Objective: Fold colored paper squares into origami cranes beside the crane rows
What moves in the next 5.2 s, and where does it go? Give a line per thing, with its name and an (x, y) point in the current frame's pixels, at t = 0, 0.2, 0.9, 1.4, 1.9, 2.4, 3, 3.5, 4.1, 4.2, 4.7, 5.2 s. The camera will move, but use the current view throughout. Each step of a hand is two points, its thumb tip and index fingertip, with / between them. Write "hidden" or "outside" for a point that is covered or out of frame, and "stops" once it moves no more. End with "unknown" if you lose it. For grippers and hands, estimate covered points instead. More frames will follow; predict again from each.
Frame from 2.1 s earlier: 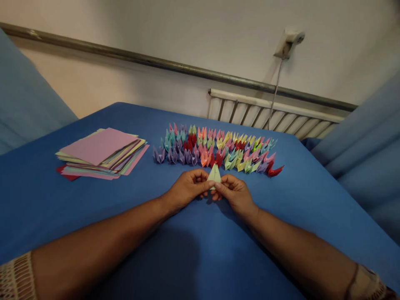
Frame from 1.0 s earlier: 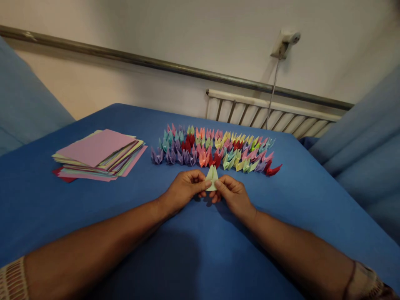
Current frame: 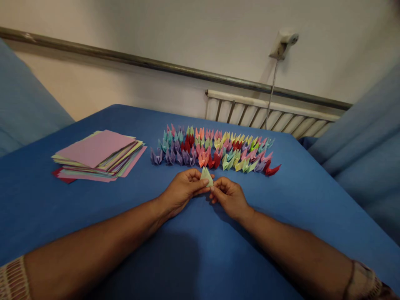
pale green origami crane: (207, 178) (206, 177) (210, 187) (210, 189) (210, 194) (210, 190) (211, 190) (211, 188) (208, 179) (208, 179) (210, 179) (214, 182)
left hand: (212, 181)/(205, 181) (212, 178)/(207, 178) (215, 184)/(212, 188) (215, 183)/(213, 190) (216, 185)/(214, 195) (217, 195)/(215, 194) (215, 193)/(213, 197) (216, 193)/(213, 190) (214, 185)/(209, 181) (213, 184)/(208, 180) (213, 180)/(207, 181) (215, 184)/(210, 185)
right hand: (209, 186)/(212, 191) (212, 182)/(214, 189) (214, 182)/(216, 182) (215, 184)/(214, 176) (217, 189)/(209, 177) (218, 189)/(210, 182) (215, 184)/(214, 186) (219, 179)/(219, 183) (207, 190)/(212, 194) (207, 191)/(210, 196) (206, 190)/(203, 195) (206, 190)/(204, 197)

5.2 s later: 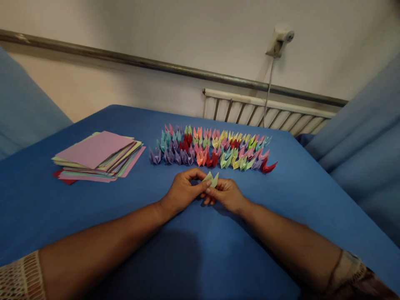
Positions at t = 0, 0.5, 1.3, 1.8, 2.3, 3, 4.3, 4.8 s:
left hand: (213, 183)/(208, 183) (205, 179)/(205, 178) (205, 179)/(205, 180) (213, 185)/(213, 190) (212, 180)/(209, 186) (213, 179)/(209, 184) (214, 185)/(213, 189) (211, 184)/(213, 185)
right hand: (203, 188)/(202, 195) (205, 186)/(205, 194) (203, 187)/(204, 195) (204, 187)/(205, 197) (202, 188)/(204, 196) (214, 179)/(213, 178) (216, 185)/(212, 185) (215, 186)/(211, 185)

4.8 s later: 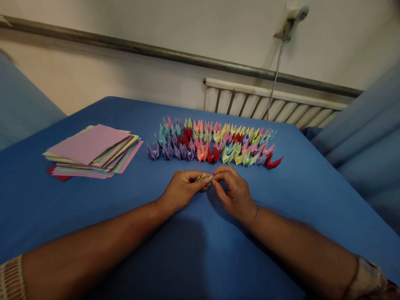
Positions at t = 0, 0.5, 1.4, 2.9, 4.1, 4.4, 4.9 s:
pale green origami crane: (206, 179) (206, 181) (206, 176) (206, 175) (207, 176) (207, 172) (209, 167)
left hand: (212, 180)/(214, 181) (213, 180)/(214, 183) (214, 179)/(214, 180) (213, 176)/(212, 172) (213, 178)/(210, 177) (210, 178)/(206, 179) (211, 179)/(206, 181)
right hand: (216, 182)/(212, 182) (216, 182)/(213, 180) (216, 182)/(215, 181) (216, 180)/(213, 180) (212, 178)/(213, 180) (211, 176)/(213, 177) (210, 174)/(213, 176)

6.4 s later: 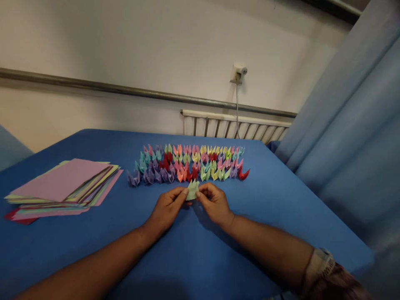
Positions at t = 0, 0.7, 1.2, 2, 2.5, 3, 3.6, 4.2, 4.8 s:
pale green origami crane: (193, 191) (196, 191) (198, 195) (200, 207) stops
left hand: (192, 190)/(193, 199) (199, 197)/(199, 193) (198, 200)/(199, 187) (198, 208)/(201, 199) (198, 212)/(199, 203) (200, 213)/(199, 204) (196, 208)/(194, 210) (188, 212)/(190, 213) (190, 212)/(190, 214)
right hand: (197, 193)/(197, 194) (199, 199)/(199, 195) (203, 198)/(200, 198) (204, 204)/(200, 204) (203, 208)/(201, 210) (203, 208)/(202, 211) (201, 210)/(202, 211) (207, 207)/(207, 209) (209, 210)/(207, 211)

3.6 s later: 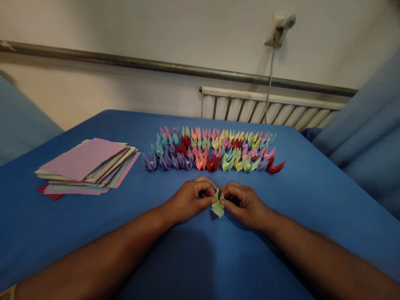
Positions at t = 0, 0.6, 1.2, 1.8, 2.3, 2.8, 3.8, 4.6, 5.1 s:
pale green origami crane: (217, 205) (217, 201) (218, 202) (221, 201) (220, 202) (221, 203) (225, 199) (222, 205) (221, 206)
left hand: (217, 200)/(214, 203) (206, 203)/(209, 205) (209, 204)/(209, 207) (213, 210)/(215, 200) (208, 196)/(209, 194) (221, 209)/(230, 199) (227, 213)/(230, 211) (223, 195)/(234, 196) (212, 179)/(213, 184)
right hand: (222, 203)/(223, 204) (229, 200)/(230, 203) (231, 203)/(229, 205) (230, 208)/(227, 194) (227, 203)/(226, 196) (227, 202)/(227, 200) (227, 201)/(227, 200) (226, 202)/(227, 202) (226, 206)/(225, 200)

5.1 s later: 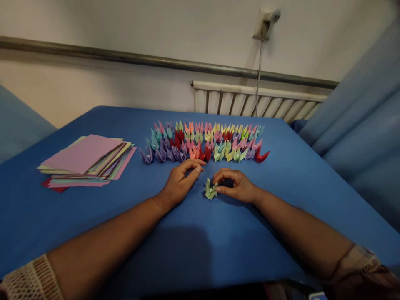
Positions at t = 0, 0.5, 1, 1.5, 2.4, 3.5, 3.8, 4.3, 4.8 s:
pale green origami crane: (211, 191) (213, 190) (213, 192) (211, 191) (262, 133) (257, 136) stops
left hand: (202, 168)/(203, 173) (205, 173)/(204, 176) (205, 177)/(205, 180) (208, 185)/(209, 188) (206, 179)/(207, 181) stops
right hand: (215, 191)/(214, 186) (216, 185)/(218, 187) (218, 185)/(217, 185) (216, 188)/(216, 188) (263, 132)/(266, 133) (261, 133)/(261, 133) (262, 133)/(261, 133) (261, 133)/(261, 133) (270, 132)/(272, 132)

